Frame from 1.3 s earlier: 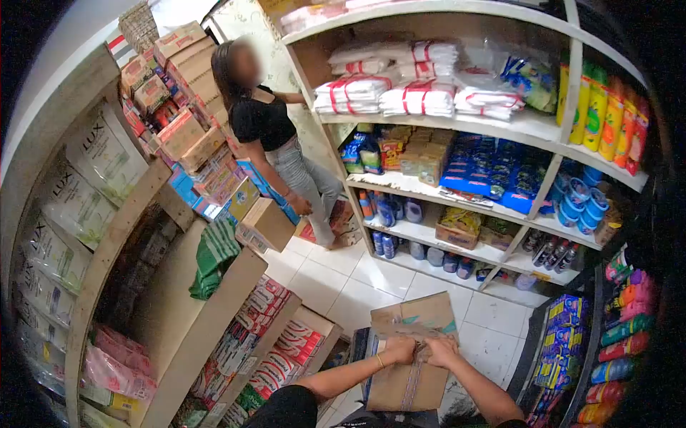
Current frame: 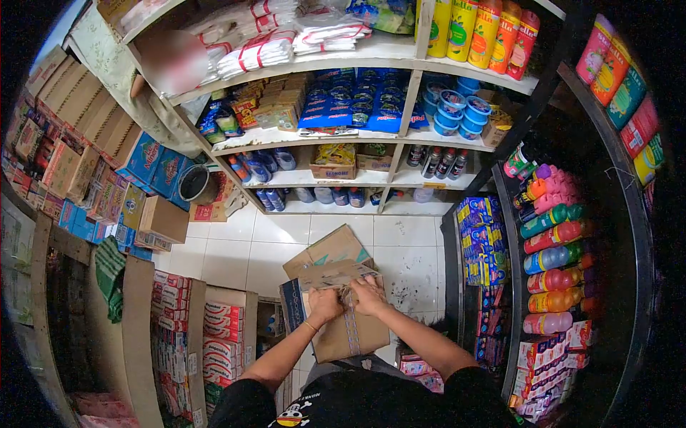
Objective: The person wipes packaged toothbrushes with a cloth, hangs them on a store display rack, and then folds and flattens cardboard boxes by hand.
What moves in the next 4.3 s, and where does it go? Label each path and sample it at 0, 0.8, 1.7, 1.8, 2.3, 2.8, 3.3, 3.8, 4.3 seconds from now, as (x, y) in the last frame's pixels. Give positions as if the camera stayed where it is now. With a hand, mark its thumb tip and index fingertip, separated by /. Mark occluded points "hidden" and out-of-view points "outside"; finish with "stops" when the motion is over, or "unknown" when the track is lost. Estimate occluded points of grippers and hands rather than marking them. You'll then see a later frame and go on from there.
brown cardboard box with blue sides: (341, 312) (336, 306) (333, 315) (332, 314) (333, 310) (333, 307) (327, 301) (332, 298) (335, 299)
left hand: (346, 304)/(337, 296) (340, 308)/(337, 305) (310, 266)/(309, 282) (308, 266)/(307, 281) (321, 264)/(314, 280) (321, 263)/(308, 281) (295, 259)/(291, 276) (336, 256)/(322, 270) (337, 251)/(321, 262)
right hand: (352, 304)/(353, 285) (354, 301)/(353, 283) (327, 296)/(324, 282) (323, 296)/(322, 282) (336, 305)/(340, 290) (337, 313)/(335, 303) (361, 341)/(354, 339) (365, 353)/(355, 335) (360, 338)/(352, 331)

